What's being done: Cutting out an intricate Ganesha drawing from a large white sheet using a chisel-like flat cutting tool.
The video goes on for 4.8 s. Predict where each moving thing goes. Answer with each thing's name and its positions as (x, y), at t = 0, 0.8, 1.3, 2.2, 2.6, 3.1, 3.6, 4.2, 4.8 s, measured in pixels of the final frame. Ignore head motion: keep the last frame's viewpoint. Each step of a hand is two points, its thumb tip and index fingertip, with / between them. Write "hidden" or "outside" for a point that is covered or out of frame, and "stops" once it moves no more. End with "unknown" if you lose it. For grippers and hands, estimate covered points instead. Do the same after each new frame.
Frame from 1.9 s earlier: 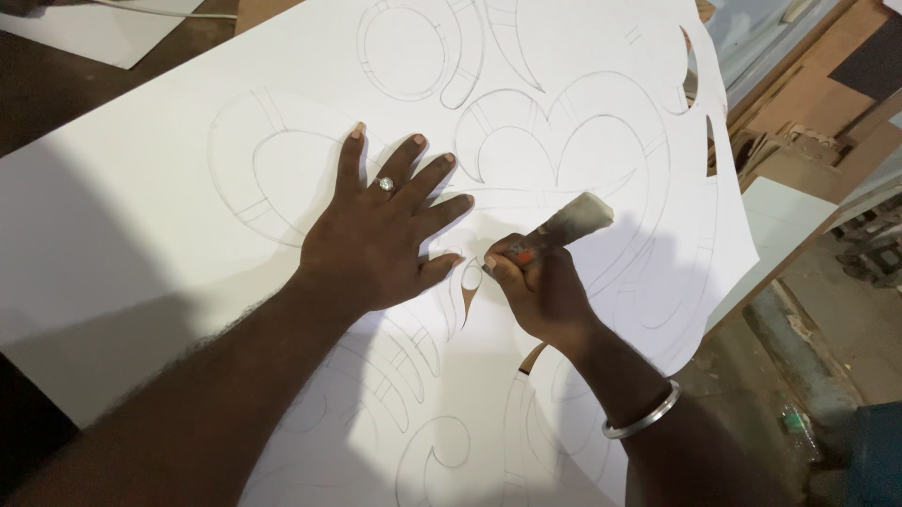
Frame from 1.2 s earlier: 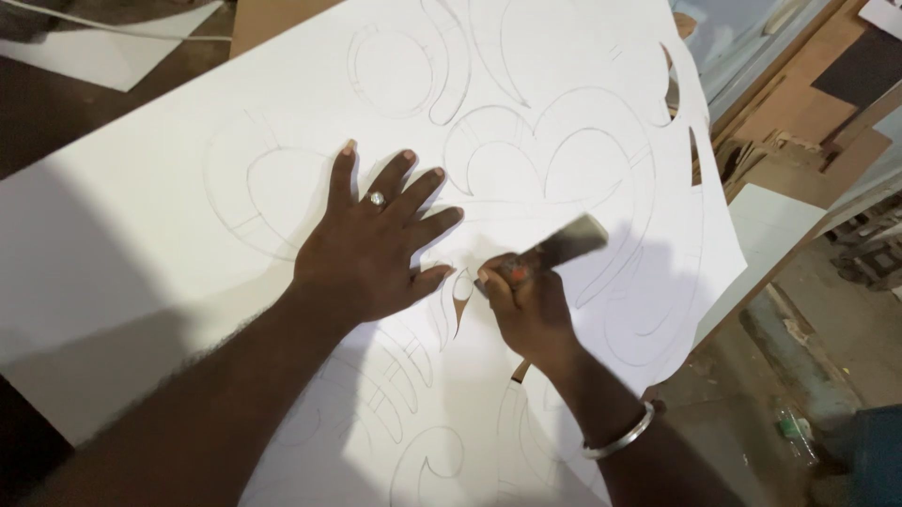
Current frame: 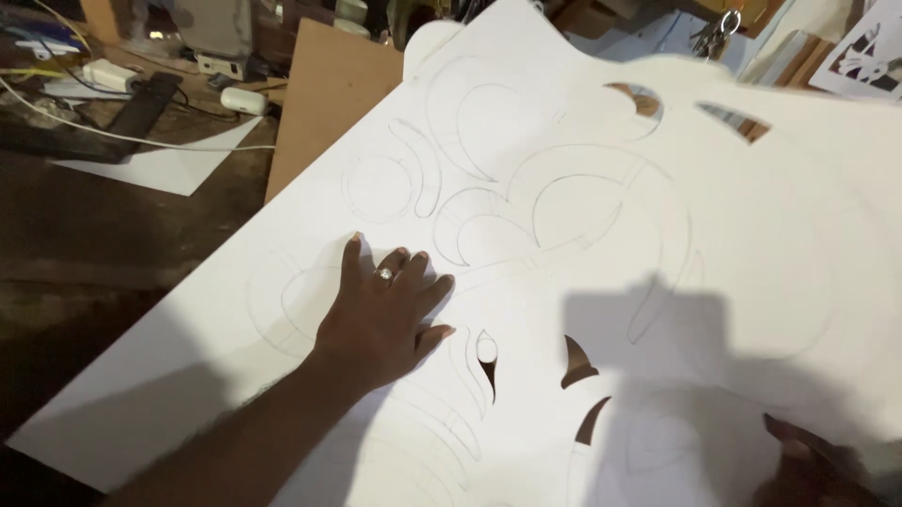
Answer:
large white sheet with Ganesha drawing: (528, 317) (616, 249) (475, 206) (429, 244) stops
flat metal chisel: hidden hidden (819, 158) (575, 279) (570, 278) (564, 270) (562, 271) (555, 269) (553, 269)
left hand: (446, 331)/(443, 277) (373, 261)/(361, 187) (454, 345)/(471, 288) (476, 362)/(475, 302) stops

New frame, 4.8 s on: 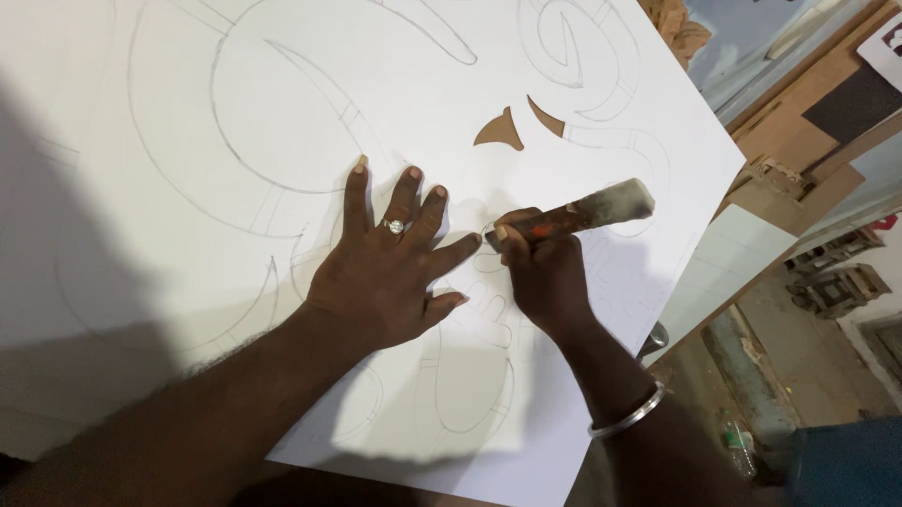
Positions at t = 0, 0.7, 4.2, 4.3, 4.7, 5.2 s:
large white sheet with Ganesha drawing: (428, 152) (428, 152) hidden (401, 136) (339, 239) (373, 219)
flat metal chisel: (572, 217) (569, 217) hidden hidden (798, 185) (803, 207)

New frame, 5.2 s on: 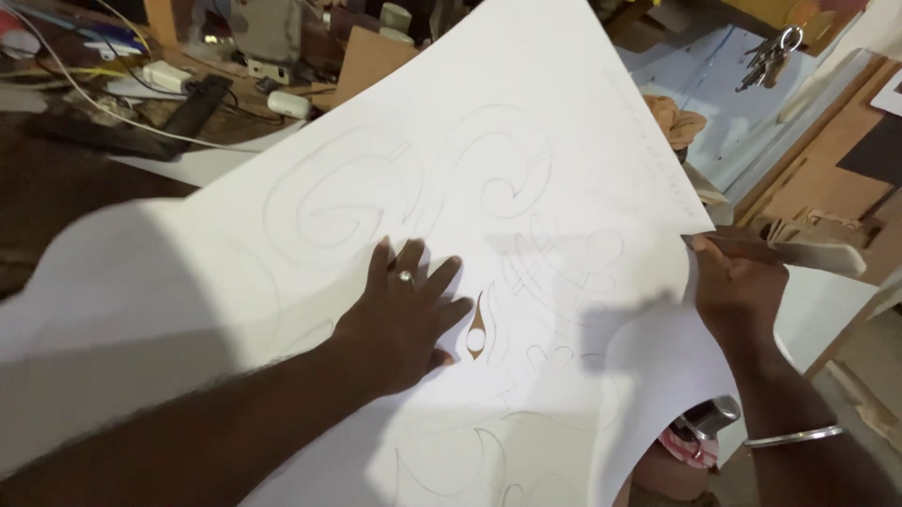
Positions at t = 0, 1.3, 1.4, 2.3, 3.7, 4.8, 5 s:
flat metal chisel: (775, 252) (576, 280) (576, 281) (572, 276) (561, 272) (553, 279) (554, 283)
right hand: (699, 244)/(696, 243) (522, 286)/(509, 288) (522, 287)/(510, 285) (516, 279)/(513, 284) (506, 287)/(499, 292) (502, 304)/(497, 307) (505, 308)/(500, 312)

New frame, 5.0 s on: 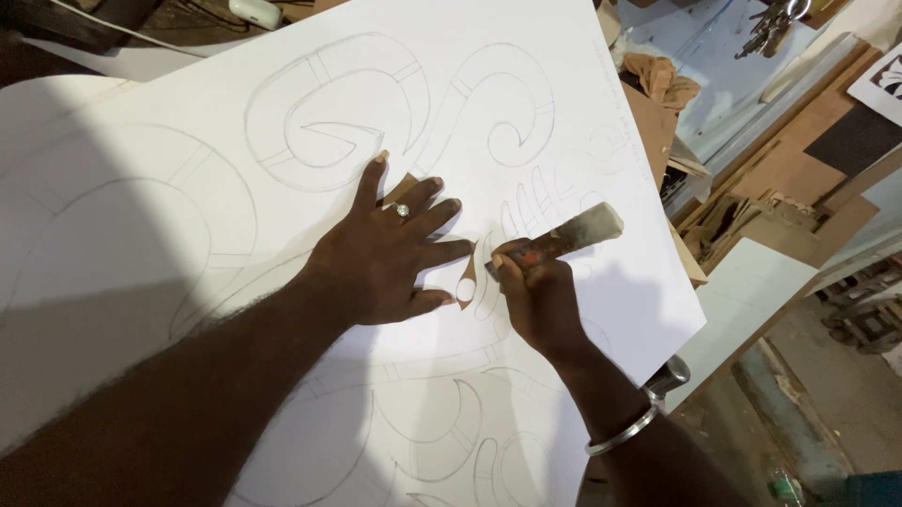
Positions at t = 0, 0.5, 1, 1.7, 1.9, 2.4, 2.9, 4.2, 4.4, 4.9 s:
flat metal chisel: (558, 241) (560, 249) (561, 258) (564, 272) (563, 279) (561, 288) (560, 295) (554, 296) (552, 297) (543, 294)
right hand: (503, 261)/(495, 265) (504, 268)/(496, 269) (502, 272)/(495, 279) (505, 283)/(496, 289) (504, 287)/(495, 291) (501, 295)/(491, 298) (500, 299)/(486, 318) (495, 304)/(485, 310) (495, 305)/(484, 311) (490, 310)/(483, 309)

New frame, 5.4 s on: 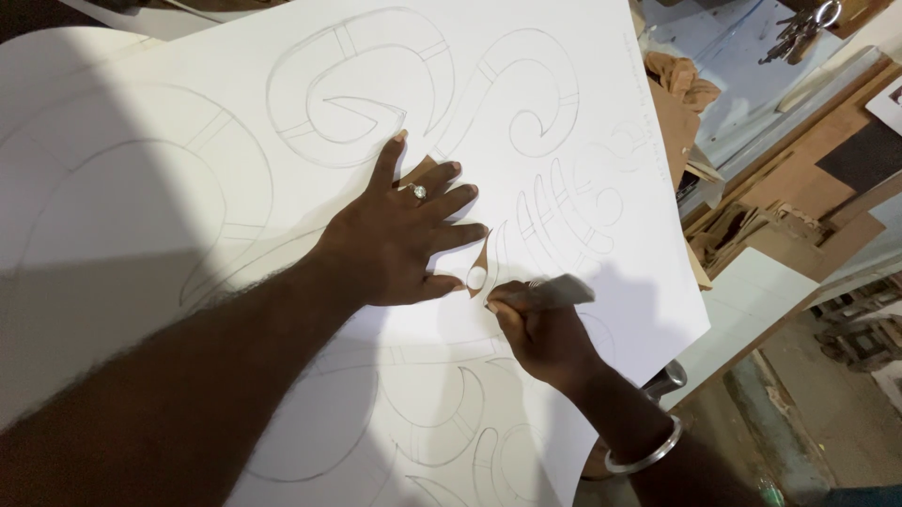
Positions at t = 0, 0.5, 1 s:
flat metal chisel: (543, 296) (539, 309) (603, 231)
right hand: (498, 305)/(494, 304) (502, 312)/(499, 310) (534, 230)/(524, 233)

